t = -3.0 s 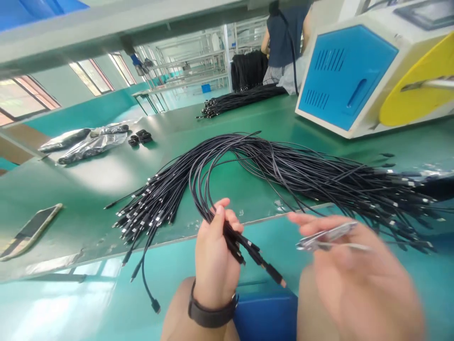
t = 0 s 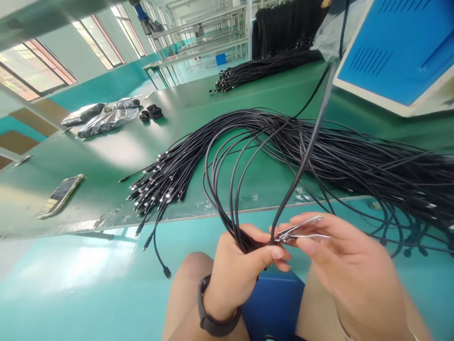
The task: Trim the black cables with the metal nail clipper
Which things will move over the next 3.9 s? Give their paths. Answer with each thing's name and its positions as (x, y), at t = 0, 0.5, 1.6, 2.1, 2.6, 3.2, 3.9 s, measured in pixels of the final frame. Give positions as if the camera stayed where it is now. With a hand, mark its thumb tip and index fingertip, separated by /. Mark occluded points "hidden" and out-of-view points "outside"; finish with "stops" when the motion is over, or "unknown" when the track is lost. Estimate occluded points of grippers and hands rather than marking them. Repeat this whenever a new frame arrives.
metal nail clipper: (298, 230) (299, 221) (300, 220) (304, 228) (310, 237) (309, 232) (300, 227)
small bunch of black cables: (227, 194) (223, 192) (233, 193) (240, 191) (245, 193) (259, 194) (241, 194)
left hand: (285, 247)/(269, 245) (288, 246)/(265, 241) (280, 236)/(281, 240) (281, 238)/(287, 239) (290, 249)/(294, 241) (301, 265)/(286, 256) (290, 248)/(271, 248)
right hand: (293, 232)/(291, 224) (298, 224)/(296, 216) (298, 220)/(297, 214) unknown

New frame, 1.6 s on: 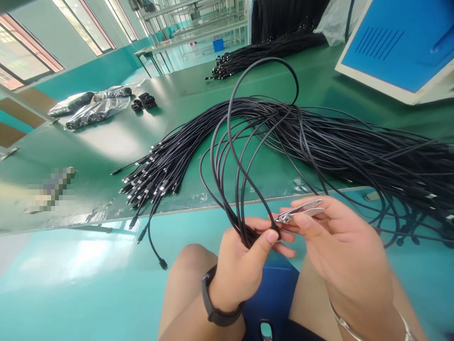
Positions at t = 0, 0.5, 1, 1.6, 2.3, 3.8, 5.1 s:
metal nail clipper: (298, 211) (303, 219) (308, 229) (307, 224) (298, 219) (340, 214) (308, 204)
small bunch of black cables: (228, 185) (236, 183) (242, 184) (256, 185) (237, 186) (244, 177) (224, 181)
left hand: (277, 228)/(278, 232) (278, 230)/(284, 231) (286, 241)/(291, 233) (298, 257)/(283, 247) (287, 239)/(268, 240) (256, 213)/(267, 223) (268, 210)/(277, 215)

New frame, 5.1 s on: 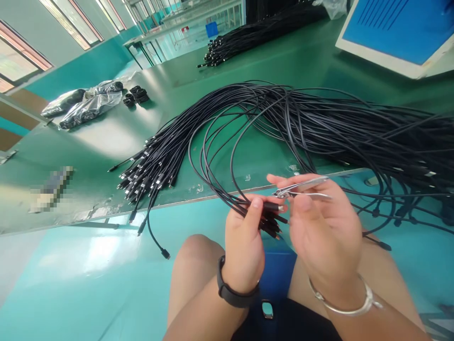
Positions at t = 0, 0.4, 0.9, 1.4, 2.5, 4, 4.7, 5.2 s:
metal nail clipper: (299, 188) (298, 187) (318, 179) (301, 191) (292, 192) (290, 205) (312, 211) (329, 196)
small bunch of black cables: (216, 170) (231, 173) (234, 177) (222, 174) (228, 176) (225, 177) (239, 180) (244, 180)
left hand: (261, 196)/(271, 201) (267, 202)/(282, 225) (296, 224)/(303, 229) (279, 212)/(276, 209) (271, 212)/(275, 212) (277, 214)/(261, 217) (280, 215)/(274, 223) (271, 210)/(279, 232)
right hand: (295, 194)/(292, 184) (299, 189)/(294, 183) (319, 179)/(318, 173) (299, 193)/(298, 184) (289, 193)/(288, 185) (281, 208)/(287, 199) (306, 223)/(300, 212) unknown

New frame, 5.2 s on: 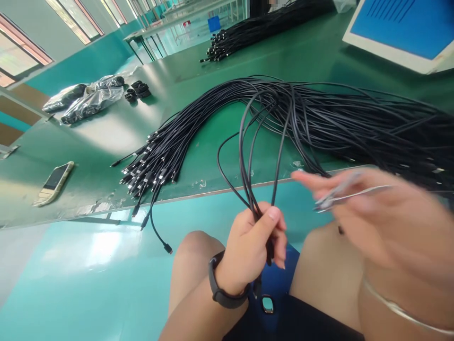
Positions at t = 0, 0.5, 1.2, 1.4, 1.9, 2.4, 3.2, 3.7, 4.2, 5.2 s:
metal nail clipper: (337, 190) (355, 175) (302, 193) (297, 193) (298, 197) (293, 203) (295, 195) (337, 185) (401, 171) (290, 217)
small bunch of black cables: (248, 175) (264, 177) (229, 173) (229, 174) (233, 173) (229, 176) (231, 172) (261, 172) (215, 168) (231, 170)
left hand: (276, 205)/(283, 227) (313, 252)/(328, 260) (280, 210)/(273, 216) (282, 211)/(278, 219) (285, 213)/(279, 220) (288, 215)/(262, 222) (290, 215)/(263, 220) (302, 222)/(295, 229) (219, 190)/(246, 198) (300, 230)/(304, 247)

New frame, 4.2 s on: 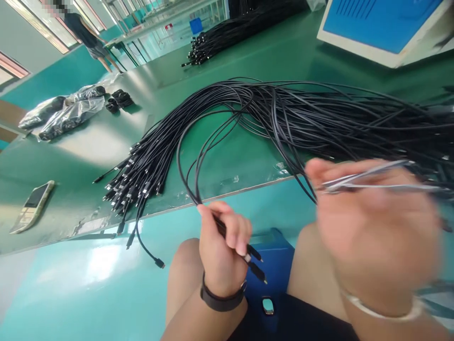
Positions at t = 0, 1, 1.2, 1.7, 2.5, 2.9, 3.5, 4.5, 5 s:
metal nail clipper: (365, 177) (270, 227) (269, 224) (301, 195) (274, 198) (278, 203) (281, 203) (274, 214) hidden
small bunch of black cables: (195, 180) (212, 181) (226, 181) (224, 185) (197, 185) (198, 186) (201, 187) (197, 188) (212, 183)
left hand: (201, 202)/(228, 209) (283, 238)/(288, 255) (282, 238)/(293, 275) (293, 249)/(300, 254) (261, 218)/(257, 223) (262, 222)/(259, 228) (267, 224)/(262, 228) (268, 223)/(247, 230) (274, 227)/(274, 228)
right hand: (364, 189)/(362, 185) (263, 245)/(256, 230) (265, 236)/(256, 224) (298, 200)/(294, 192) (280, 210)/(272, 196) (277, 205)/(274, 198) (280, 202)/(277, 199) (266, 217)/(266, 213) unknown

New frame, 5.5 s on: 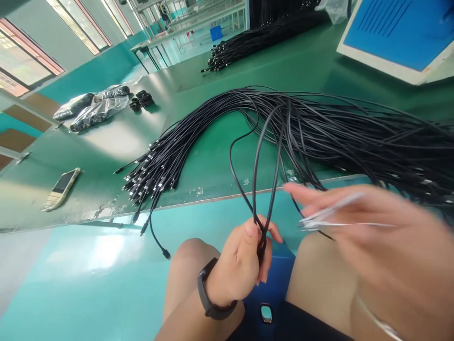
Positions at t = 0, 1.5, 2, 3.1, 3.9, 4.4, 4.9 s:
metal nail clipper: hidden (293, 191) (268, 209) (264, 206) (274, 205) hidden hidden
small bunch of black cables: (255, 180) (232, 198) (208, 196) (210, 194) (217, 195) (244, 186) (274, 174)
left hand: (253, 219)/(282, 242) (280, 259)/(289, 271) (250, 233)/(254, 234) (249, 226)/(250, 230) (254, 227)/(260, 234) (264, 228)/(270, 243) (282, 235)/(296, 258)

